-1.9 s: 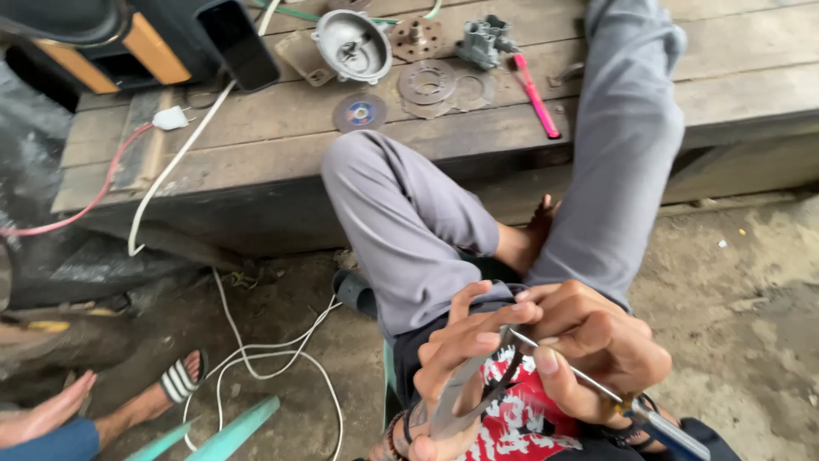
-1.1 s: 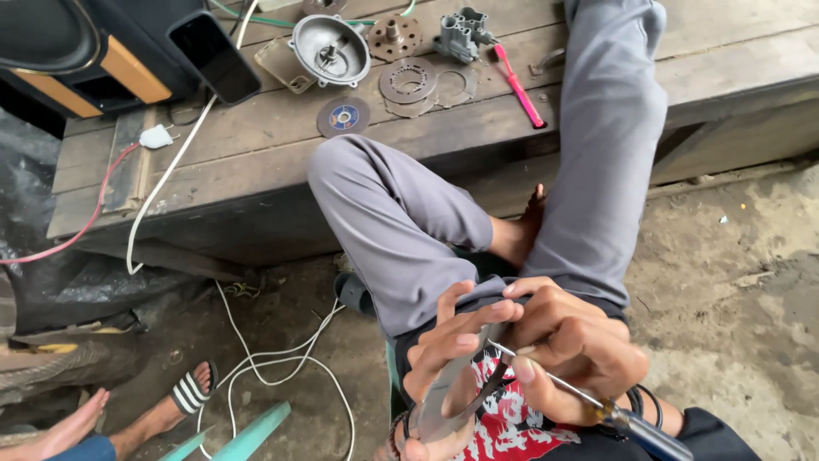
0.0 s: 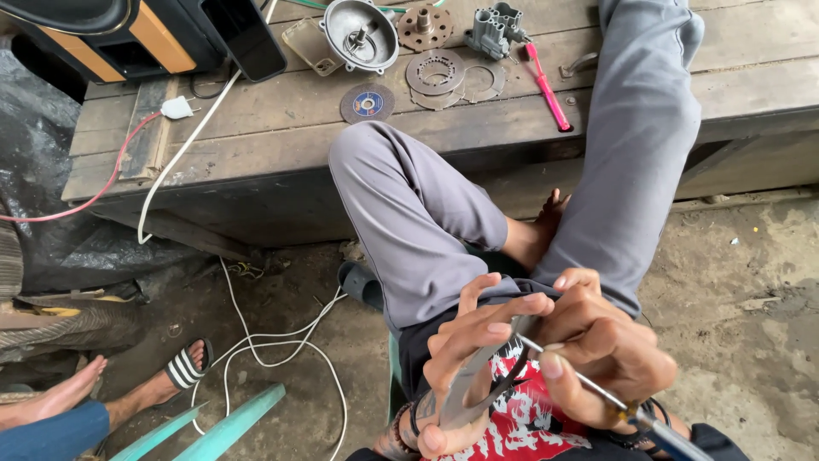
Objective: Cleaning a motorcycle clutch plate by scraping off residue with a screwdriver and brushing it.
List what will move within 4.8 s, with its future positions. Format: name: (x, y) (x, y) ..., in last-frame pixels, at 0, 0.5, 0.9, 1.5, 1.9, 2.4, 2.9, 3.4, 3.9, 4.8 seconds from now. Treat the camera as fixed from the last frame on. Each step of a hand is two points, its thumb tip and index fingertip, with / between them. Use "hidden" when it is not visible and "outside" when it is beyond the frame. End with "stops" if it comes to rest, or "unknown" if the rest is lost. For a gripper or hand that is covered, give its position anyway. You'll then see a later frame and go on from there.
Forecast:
grey ring-shaped clutch plate: (488, 371) (484, 352) (495, 333) (499, 343) (498, 352) (507, 357) (506, 353) (511, 357) (506, 359) (515, 349)
screwdriver with blue and amber handle: (617, 405) (611, 403) (566, 401) (616, 389) (619, 394) (628, 402) (625, 403) (628, 403) (623, 408) (648, 395)
left hand: (447, 423)/(516, 330) (418, 389)/(505, 301) (449, 361)/(518, 271) (455, 392)/(521, 277) (477, 404)/(518, 286) (491, 414)/(533, 299) (493, 408)/(528, 293) (501, 418)/(536, 296) (497, 418)/(529, 300) (508, 407)/(532, 285)
right hand: (548, 355)/(569, 371) (559, 350)/(576, 346) (504, 347)/(529, 353) (535, 356)/(552, 349) (541, 358)/(559, 352) (552, 361)/(571, 360) (544, 360)/(567, 366) (553, 363)/(571, 364) (549, 366)/(568, 368) (544, 342)/(573, 354)

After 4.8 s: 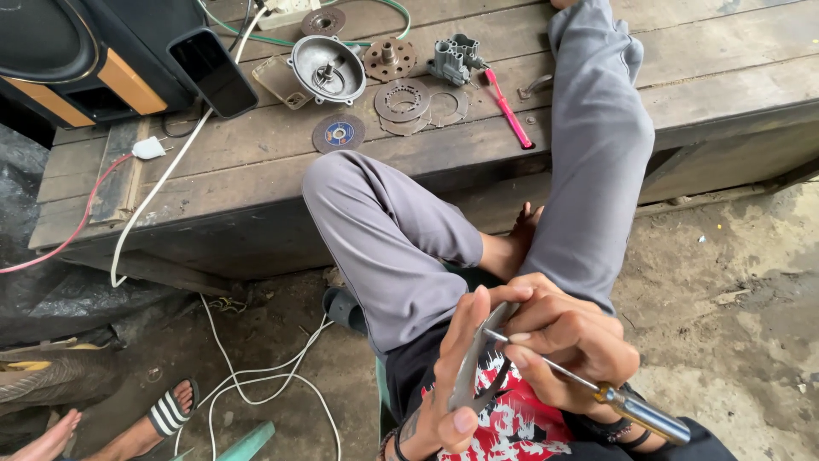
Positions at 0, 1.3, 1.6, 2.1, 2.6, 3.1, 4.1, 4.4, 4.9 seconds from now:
grey ring-shaped clutch plate: (481, 357) (447, 339) (377, 335) (371, 339) (383, 331) (378, 326) (389, 324) (395, 319) (427, 333)
screwdriver with blue and amber handle: (591, 387) (547, 360) (470, 111) (430, 132) (442, 132) stops
pink toothbrush: (507, 109) (507, 109) (507, 109) (507, 109) (479, 114) (484, 126) (501, 193) (490, 251) (509, 320)
left hand: (480, 414)/(492, 295) (427, 390)/(463, 270) (340, 383)/(322, 271) (329, 387)/(321, 273) (321, 363)/(344, 255) (319, 362)/(337, 253) (342, 362)/(348, 257) (385, 357)/(347, 264) (375, 396)/(392, 306)
right hand: (511, 349)/(538, 358) (490, 335)/(510, 340) (456, 142)/(488, 157) (438, 136)/(470, 138) (513, 124)/(523, 117) (513, 138)/(515, 120) (506, 224)/(508, 195) (526, 245)/(517, 256) (503, 331)/(533, 319)

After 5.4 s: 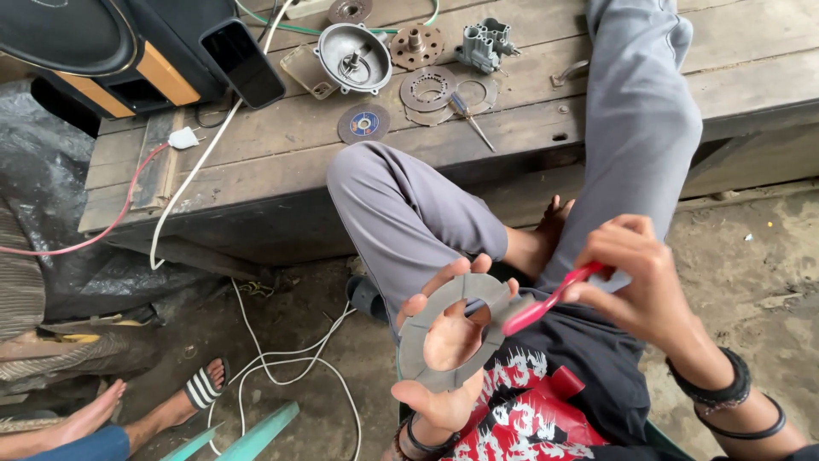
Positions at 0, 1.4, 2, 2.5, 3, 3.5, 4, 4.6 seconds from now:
grey ring-shaped clutch plate: (454, 332) (472, 336) (497, 336) (509, 339) (509, 345) (520, 339) (538, 340) (540, 340)
pink toothbrush: (558, 293) (550, 313) (591, 286) (601, 290) (614, 290) (609, 296) (615, 305) (608, 309)
left hand: (392, 390)/(424, 297) (410, 372)/(473, 280) (440, 373)/(515, 282) (461, 370)/(541, 289) (445, 369)/(546, 299) (497, 361)/(543, 278) (521, 361)/(572, 310) (522, 346)/(572, 313)
right hand: (551, 303)/(584, 286) (559, 324)/(591, 295) (585, 299)/(622, 269) (592, 295)/(632, 267) (602, 296)/(645, 263) (591, 304)/(634, 273) (598, 313)/(641, 279) (590, 317)/(631, 281)

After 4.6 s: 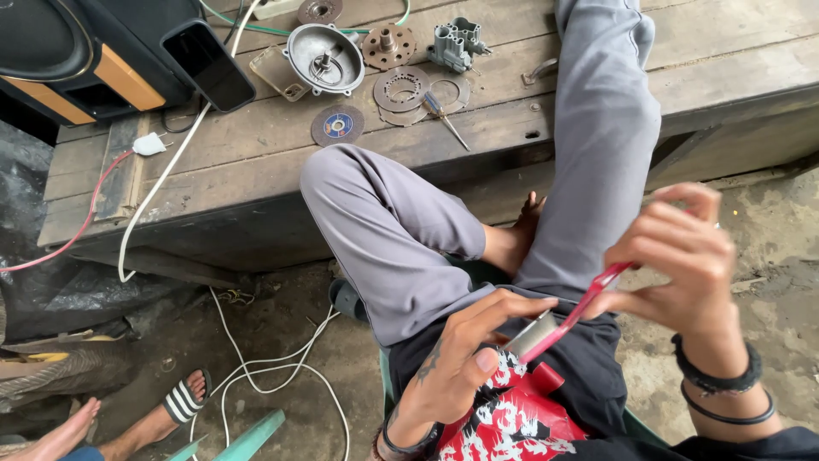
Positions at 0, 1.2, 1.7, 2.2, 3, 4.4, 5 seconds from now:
grey ring-shaped clutch plate: (518, 339) (497, 314) (440, 308) (429, 316) (415, 335) (401, 345) (429, 344)
pink toothbrush: (581, 306) (534, 318) (513, 343) (505, 361) (502, 351) (504, 313) (513, 312)
left hand: (498, 347)/(550, 310) (470, 357)/(516, 255) (456, 399)/(407, 278) (501, 382)/(386, 265) (465, 421)/(372, 320) (390, 427)/(367, 298) (424, 428)/(403, 292)
right hand: (569, 312)/(608, 275) (529, 326)/(562, 295) (521, 348)/(517, 358) (506, 371)/(511, 382) (502, 361)/(517, 365) (504, 319)/(509, 319) (513, 321)/(520, 319)

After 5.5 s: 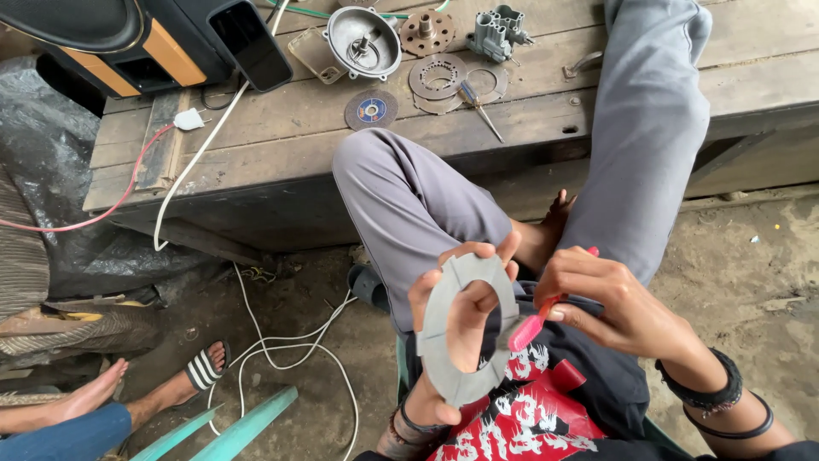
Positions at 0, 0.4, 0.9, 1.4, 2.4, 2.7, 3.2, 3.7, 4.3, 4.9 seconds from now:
grey ring-shaped clutch plate: (467, 329) (474, 337) (471, 345) (472, 320) (480, 330) (489, 331) (479, 329) (471, 335) (468, 332) (454, 327)
pink toothbrush: (550, 302) (564, 297) (571, 286) (587, 272) (597, 280) (587, 287) (595, 277) (611, 272) (582, 288) (563, 292)
left hand: (458, 414)/(444, 278) (459, 439)/(445, 291) (444, 423)/(448, 292) (409, 357)/(487, 277) (421, 364)/(502, 296) (432, 362)/(518, 289) (412, 358)/(503, 289) (401, 366)/(495, 295) (404, 367)/(485, 282) (396, 366)/(460, 270)
right hand: (546, 316)/(551, 317) (554, 319)/(562, 312) (555, 309)/(573, 303) (567, 294)/(575, 280) (572, 304)/(583, 286) (561, 318)/(576, 292) (568, 303)/(581, 285) (579, 302)/(591, 281) (551, 319)/(567, 299) (537, 321)/(550, 303)

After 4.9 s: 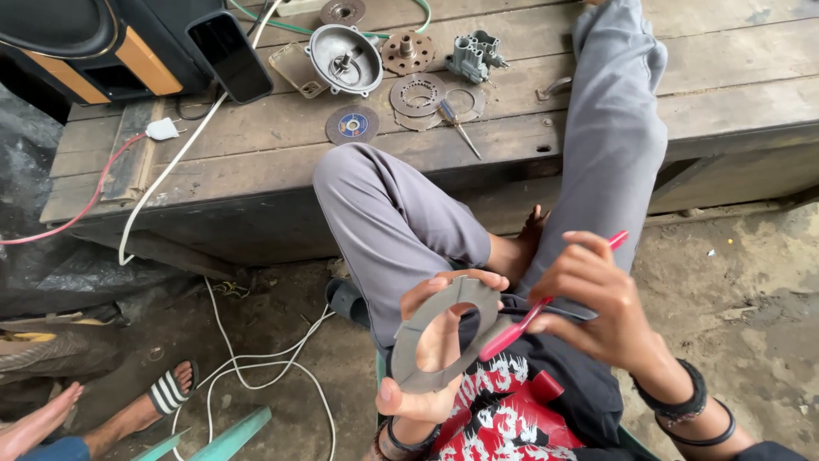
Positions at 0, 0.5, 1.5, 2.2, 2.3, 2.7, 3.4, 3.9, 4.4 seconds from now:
grey ring-shaped clutch plate: (445, 334) (451, 338) (469, 337) (447, 328) (468, 335) (466, 334) (437, 333) (445, 323) (469, 314)
pink toothbrush: (546, 300) (562, 290) (533, 324) (527, 349) (526, 347) (527, 345) (532, 346) (534, 349) (533, 356)
left hand: (388, 376)/(450, 278) (394, 382)/(444, 282) (478, 446)/(441, 288) (501, 420)/(408, 317) (525, 427)/(434, 323) (529, 420)/(436, 333) (506, 407)/(400, 340) (516, 396)/(413, 327) (519, 399)/(441, 294)
right hand: (522, 329)/(535, 310) (535, 315)/(549, 303) (526, 331)/(548, 337) (527, 357)/(559, 373) (524, 354)/(555, 371) (527, 354)/(558, 374) (533, 354)/(568, 368) (536, 357)/(567, 376) (529, 363)/(565, 374)

